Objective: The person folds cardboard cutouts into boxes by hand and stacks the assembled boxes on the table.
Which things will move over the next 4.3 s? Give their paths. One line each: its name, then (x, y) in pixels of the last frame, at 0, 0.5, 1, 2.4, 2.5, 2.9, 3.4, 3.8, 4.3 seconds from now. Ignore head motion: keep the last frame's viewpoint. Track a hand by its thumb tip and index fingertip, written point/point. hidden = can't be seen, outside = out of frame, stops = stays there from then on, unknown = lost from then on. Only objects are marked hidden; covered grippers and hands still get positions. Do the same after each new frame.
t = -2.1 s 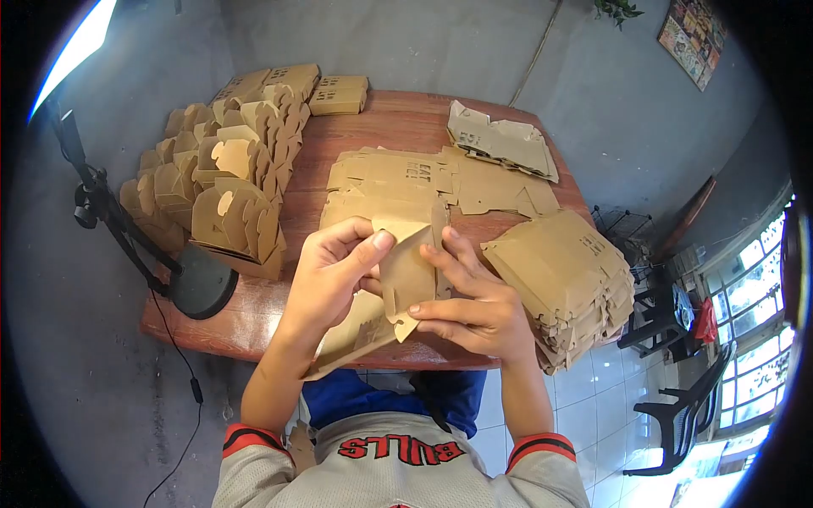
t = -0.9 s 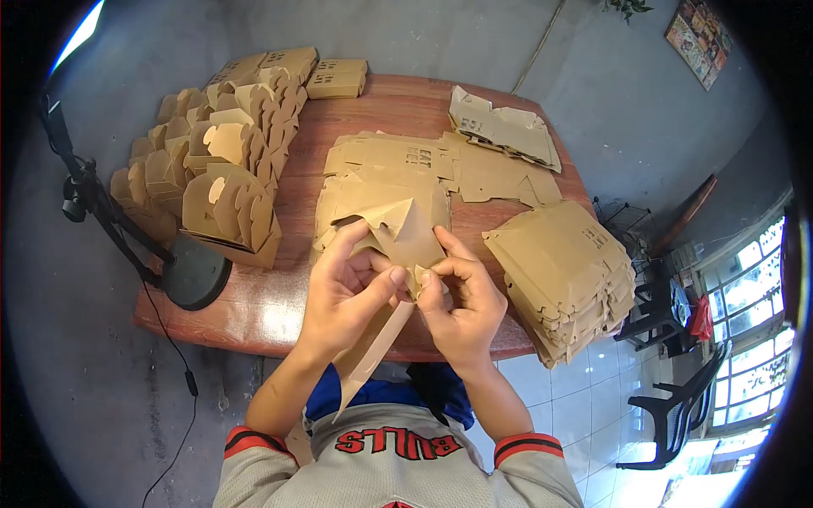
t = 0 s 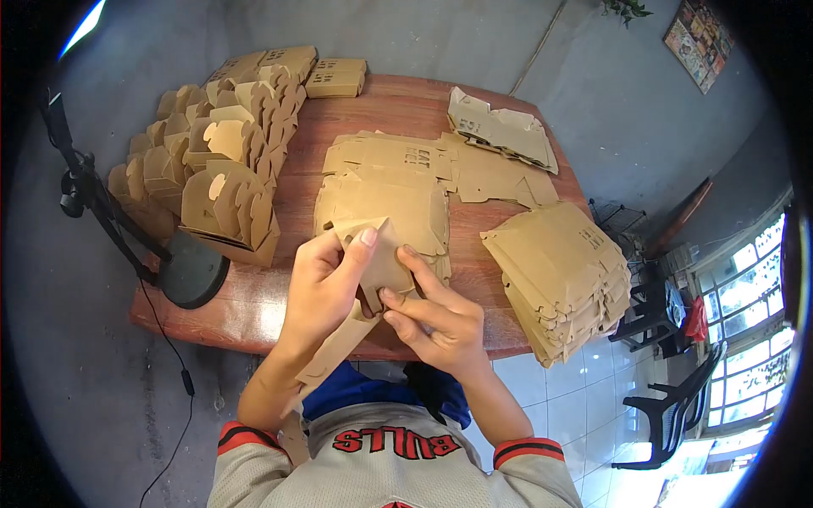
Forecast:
brown cardboard EAT ME box: (371, 279) (394, 248) (395, 237) (388, 254) (390, 258) (386, 255) (380, 278) (409, 283) (383, 295)
left hand: (368, 233)/(385, 233) (457, 295)/(467, 278) (375, 328)/(384, 317) (416, 272)/(418, 261) (421, 277)/(422, 264) (423, 276)/(419, 261) (430, 269)/(436, 257) (341, 285)/(333, 265) (330, 259)/(321, 230)
right hand: (388, 316)/(388, 294) (428, 320)/(470, 244) (500, 255)/(518, 224) (436, 264)/(460, 242) (437, 268)/(461, 244) (435, 284)/(453, 250) (447, 266)/(457, 252) (469, 240)/(476, 228) (405, 307)/(425, 286)

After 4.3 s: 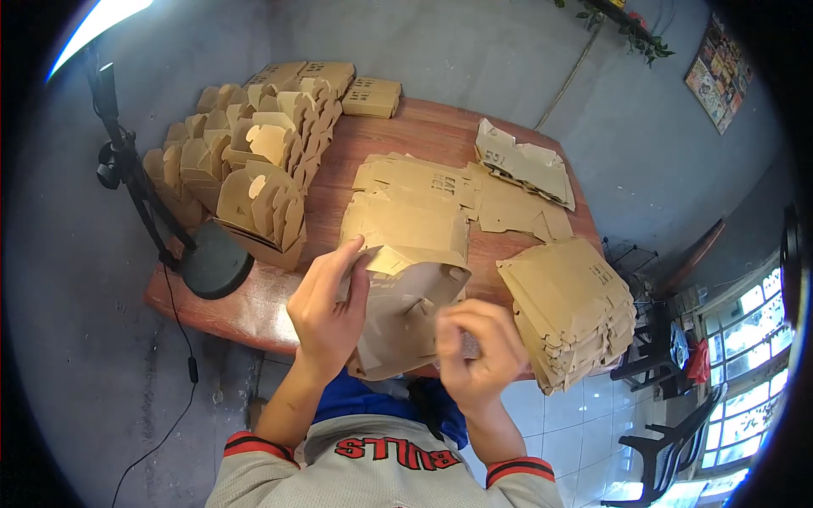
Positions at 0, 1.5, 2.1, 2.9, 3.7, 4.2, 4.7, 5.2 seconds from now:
brown cardboard EAT ME box: (406, 305) (423, 302) (428, 303) (432, 307) (423, 308) (430, 301) (419, 301) (434, 318)
left hand: (361, 267)/(358, 239) (390, 284)/(377, 251) (384, 285)/(380, 266) (388, 298)/(385, 271) (387, 299)/(383, 279) (386, 299)/(383, 282) (362, 282)/(363, 274) (372, 311)/(369, 289)
right hand: (427, 317)/(447, 300) (402, 294)/(409, 284) (394, 299)/(399, 284) (396, 307)/(405, 298) (399, 303)/(406, 292) (402, 293)/(401, 285) (418, 314)/(421, 291) (491, 317)/(504, 284)

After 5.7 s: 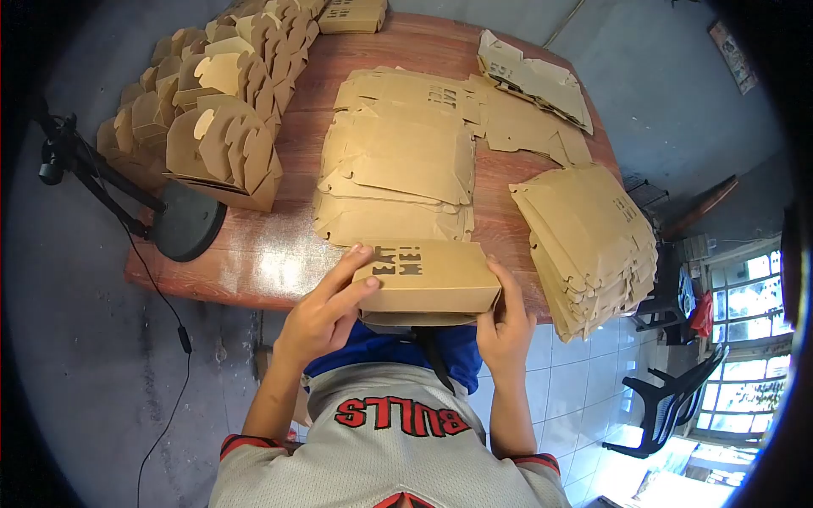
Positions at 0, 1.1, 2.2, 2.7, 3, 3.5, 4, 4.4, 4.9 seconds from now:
brown cardboard EAT ME box: (428, 279) (423, 244) (444, 212) (445, 239) (391, 193) (390, 191) (400, 28) (342, 32) (341, 32)
left hand: (350, 297)/(374, 279) (354, 273)/(356, 226) (419, 264)/(379, 209) (413, 270)/(351, 210) (350, 228)/(300, 171) (341, 225)/(323, 179) (349, 271)/(320, 218) (324, 280)/(316, 244) (325, 274)/(316, 241)
right hand: (486, 302)/(491, 261) (478, 236)/(484, 230) (398, 254)/(426, 212) (520, 236)/(511, 189) (435, 250)/(480, 193) (456, 247)/(488, 191) (432, 36)/(435, 43) (363, 29)/(368, 39) (380, 22)/(389, 33)

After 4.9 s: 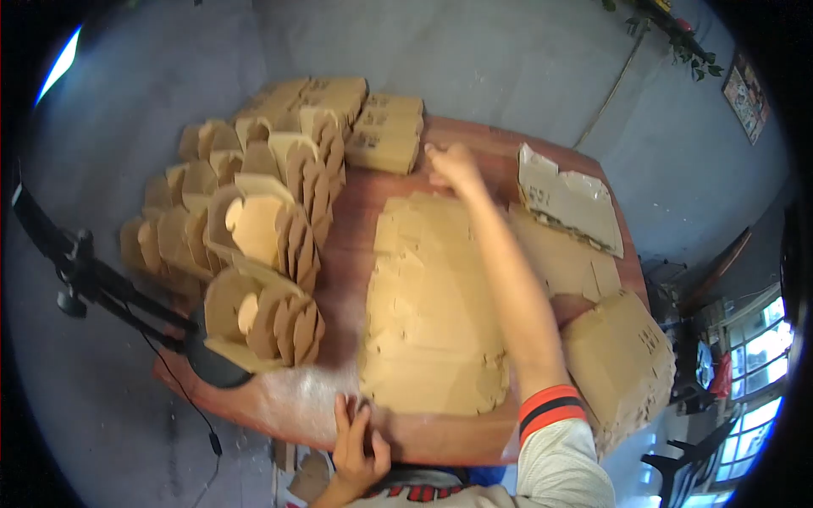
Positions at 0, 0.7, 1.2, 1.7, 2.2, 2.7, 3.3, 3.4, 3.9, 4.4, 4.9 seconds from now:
brown die-cut cardboard box cutout: (434, 269) (434, 269) (451, 281) (562, 169) (617, 327) (523, 427) (513, 438) (508, 438) (621, 476) (598, 304) (494, 313)
left hand: (371, 433)/(364, 409) (375, 434)/(368, 414) (372, 435)/(366, 417) (418, 449)/(420, 440) (590, 451)/(600, 427) (578, 500)/(585, 471) outside/(584, 481) outside/(591, 484) outside (480, 416)/(503, 412) (471, 409)/(476, 400)
right hand: (423, 150)/(431, 159) (460, 365)/(444, 320) (477, 352)/(446, 326) (679, 225)/(686, 173) (675, 435)/(726, 355) (602, 480)/(610, 501) (582, 495)/(606, 490) (572, 500)/(596, 491) outside/(724, 437) (627, 431)/(651, 409) (484, 429)/(485, 420)

